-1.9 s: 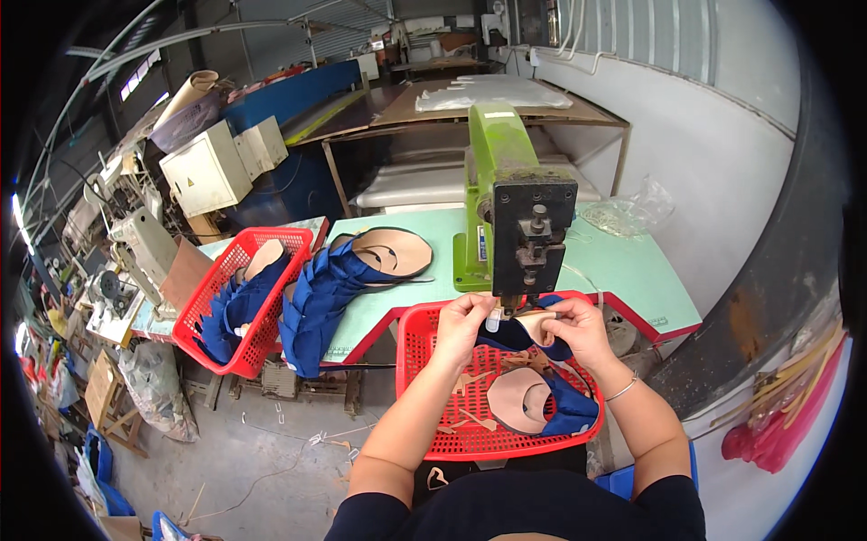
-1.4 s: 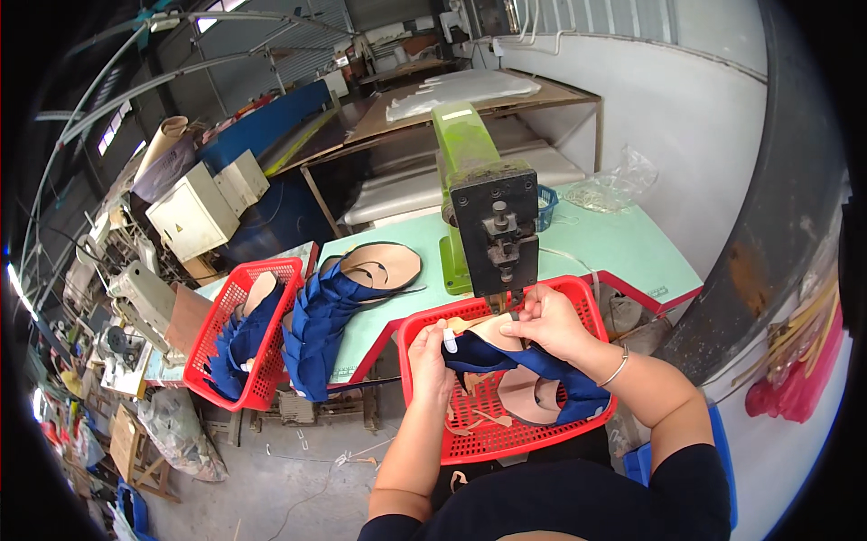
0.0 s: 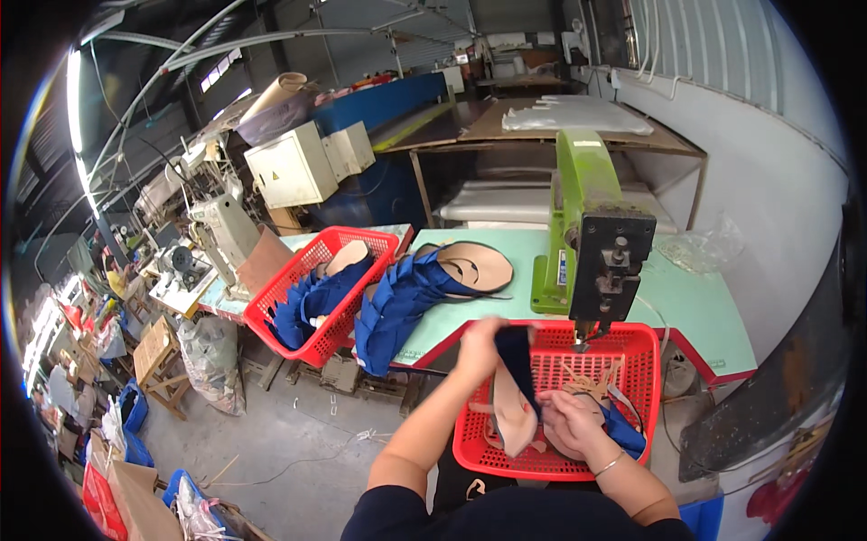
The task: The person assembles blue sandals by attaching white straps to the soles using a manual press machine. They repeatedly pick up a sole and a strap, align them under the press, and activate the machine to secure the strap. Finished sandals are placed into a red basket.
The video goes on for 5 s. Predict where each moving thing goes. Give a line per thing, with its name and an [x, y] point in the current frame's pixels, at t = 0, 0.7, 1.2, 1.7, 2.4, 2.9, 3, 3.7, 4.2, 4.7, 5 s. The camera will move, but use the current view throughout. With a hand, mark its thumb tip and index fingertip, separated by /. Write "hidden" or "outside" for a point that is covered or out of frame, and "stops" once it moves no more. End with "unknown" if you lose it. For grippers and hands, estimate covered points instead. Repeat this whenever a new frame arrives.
blue satin sandal upper with beige lining: [513, 385] [484, 261] stops
blue satin sandal upper with beige lining: [616, 426] [616, 426] [598, 418] [562, 406] [552, 400] [578, 402] [587, 393] [578, 414] [590, 412] [586, 417] [598, 409]
left hand: [495, 334]/[500, 322] [467, 261]/[462, 250] [592, 405]/[586, 420] [513, 396]/[522, 391] [522, 400]/[517, 399] [548, 408]/[548, 394] [555, 406]/[556, 392] [560, 408]/[565, 399] [562, 401]/[571, 394] [559, 394]/[568, 398] [577, 395]/[573, 396]
right hand: [554, 399]/[542, 399] [635, 419]/[639, 416] [594, 435]/[609, 417] [549, 419]/[546, 400] [548, 411]/[544, 412] [574, 400]/[580, 396] [586, 380]/[590, 379] [594, 389]/[588, 384] [605, 392]/[605, 388] [603, 398]/[605, 394] [620, 379]/[613, 376]

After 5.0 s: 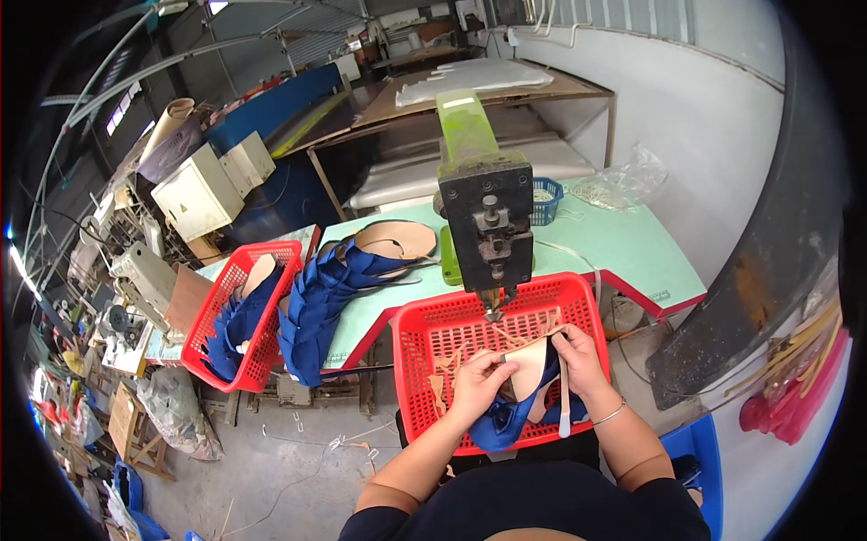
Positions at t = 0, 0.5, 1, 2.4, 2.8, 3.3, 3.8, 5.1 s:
blue satin sandal upper with beige lining: [519, 385] [521, 356] [518, 351] [474, 363] [481, 354] [483, 350] [506, 353] [494, 349]
left hand: [512, 362]/[509, 363] [511, 324]/[507, 333] [501, 322]/[496, 337] [435, 337]/[444, 336] [478, 327]/[476, 323] [477, 327]/[475, 328] [483, 342]/[485, 341] [459, 333]/[454, 333]
right hand: [554, 336]/[547, 335] [565, 318]/[551, 320] [555, 302]/[544, 309] [493, 322]/[497, 325] [496, 323]/[502, 323] [517, 333]/[514, 339] [517, 318]/[515, 317] [506, 323]/[499, 321]

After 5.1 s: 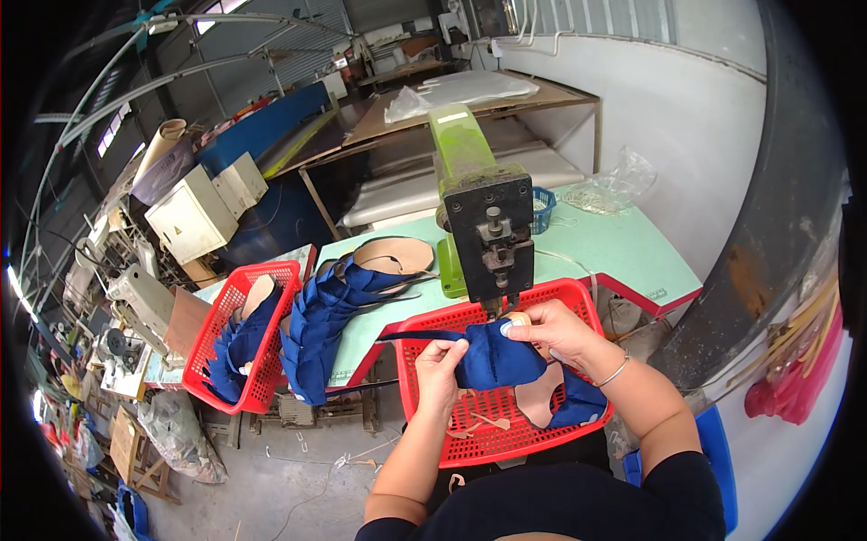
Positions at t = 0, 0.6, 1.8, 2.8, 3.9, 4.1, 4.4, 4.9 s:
blue satin sandal upper with beige lining: [499, 357] [511, 354] [502, 358] [520, 372] [544, 346] [543, 344] [542, 326] [527, 299]
left hand: [463, 344]/[458, 344] [477, 344]/[475, 337] [482, 329]/[481, 330] [495, 360]/[499, 355] [501, 331]/[509, 332] [499, 331]/[508, 335] [501, 332]/[508, 335] [506, 331]/[515, 340]
right hand: [510, 330]/[502, 330] [518, 325]/[513, 322] [515, 353]/[512, 346] [533, 375]/[527, 353] [551, 323]/[553, 327] [549, 320]/[551, 324] [542, 300]/[551, 300] [514, 269]/[511, 265]

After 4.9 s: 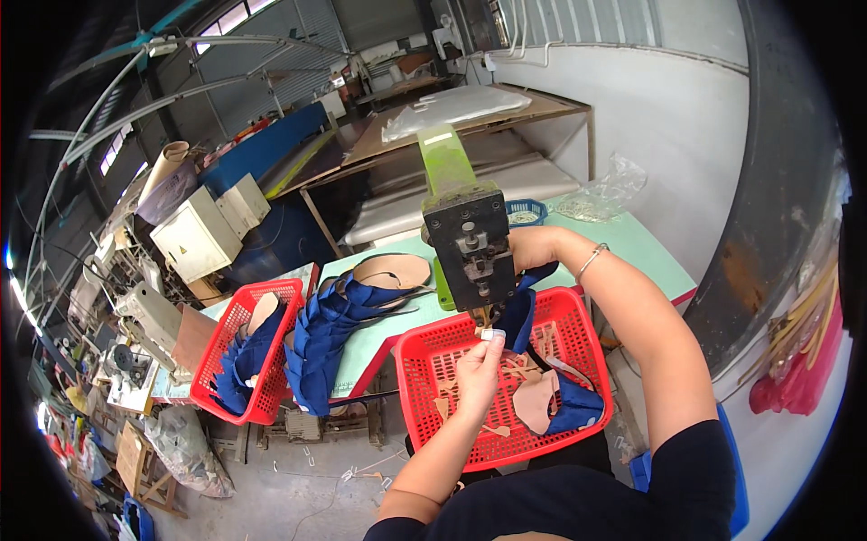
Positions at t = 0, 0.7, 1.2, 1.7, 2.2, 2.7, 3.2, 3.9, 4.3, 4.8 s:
blue satin sandal upper with beige lining: [519, 308] [514, 332] [509, 334] [497, 350] [487, 362] [465, 396] [387, 307] [402, 270] [395, 237] [385, 259]
left hand: [499, 339]/[508, 348] [473, 328]/[477, 332] [471, 315]/[477, 318] [449, 326]/[454, 330] [423, 383]/[401, 365] [466, 412]/[415, 393] [361, 293]/[352, 280] [440, 287]/[432, 274] [407, 264]/[407, 259] [375, 280]/[382, 275]
right hand: [505, 280]/[502, 276] [530, 308]/[526, 300] [531, 315]/[528, 306] [508, 332]/[519, 320] [490, 380]/[497, 369] [486, 410]/[481, 405] [518, 393]/[508, 390] [533, 410]/[528, 410] [544, 411]/[538, 412] [569, 378]/[565, 379]

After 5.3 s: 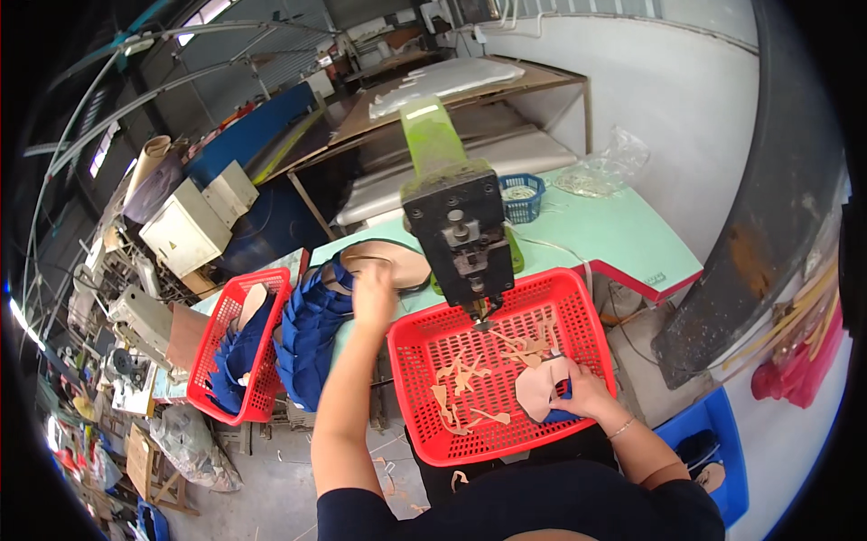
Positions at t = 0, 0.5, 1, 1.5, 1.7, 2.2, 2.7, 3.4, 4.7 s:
blue satin sandal upper with beige lining: [550, 390] [517, 385] [491, 378] [502, 358] [512, 382] [509, 383] [509, 386] [506, 358] [461, 369]
left hand: [391, 294]/[397, 276] [519, 389]/[521, 385] [501, 389]/[502, 385] [492, 373]/[483, 358] [503, 386]/[500, 375] [506, 373]/[499, 355] [498, 372]/[497, 372] [497, 331]/[491, 346] [433, 337]/[430, 352]
right hand: [557, 403]/[568, 360] [548, 362]/[545, 357] [522, 378]/[514, 375] [523, 390]/[526, 380] [519, 373]/[518, 367] [523, 348]/[523, 347] [531, 339]/[526, 341] [550, 306]/[544, 316] [498, 329]/[497, 337]

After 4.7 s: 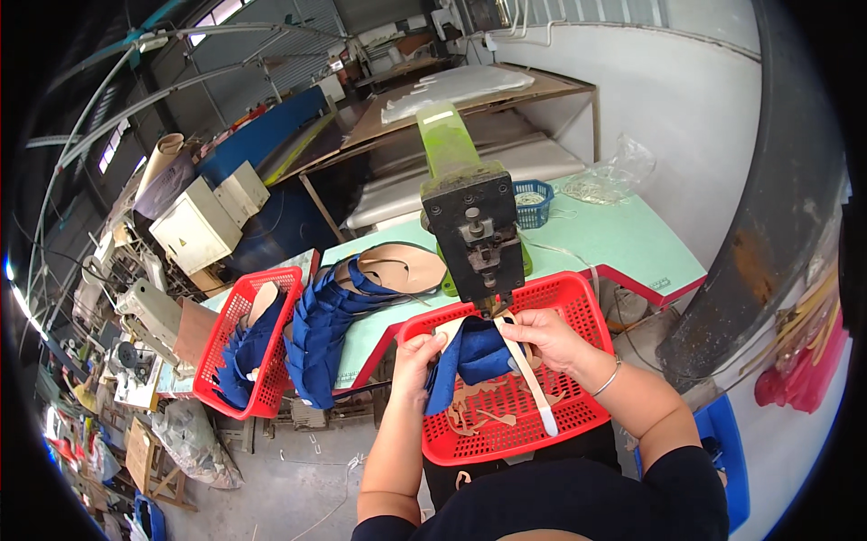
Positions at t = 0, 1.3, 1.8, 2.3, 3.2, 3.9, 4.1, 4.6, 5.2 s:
blue satin sandal upper with beige lining: [471, 356] [494, 357] [519, 346] [519, 348] [522, 345] [513, 352] [518, 348] [484, 352] [496, 385]
left hand: [442, 336]/[439, 350] [486, 352]/[481, 335] [499, 339]/[488, 334] [483, 334]/[475, 335] [484, 345]/[474, 343] [473, 358]/[472, 354] [482, 368]/[483, 362] [442, 337]/[442, 327] [459, 407]/[462, 407]
right hand: [505, 328]/[504, 336] [496, 324]/[501, 329] [528, 325]/[518, 317] [529, 323]/[520, 322] [523, 320]/[517, 316] [505, 331]/[508, 323] [505, 325]/[506, 313] [495, 331]/[496, 328] [493, 367]/[502, 358]

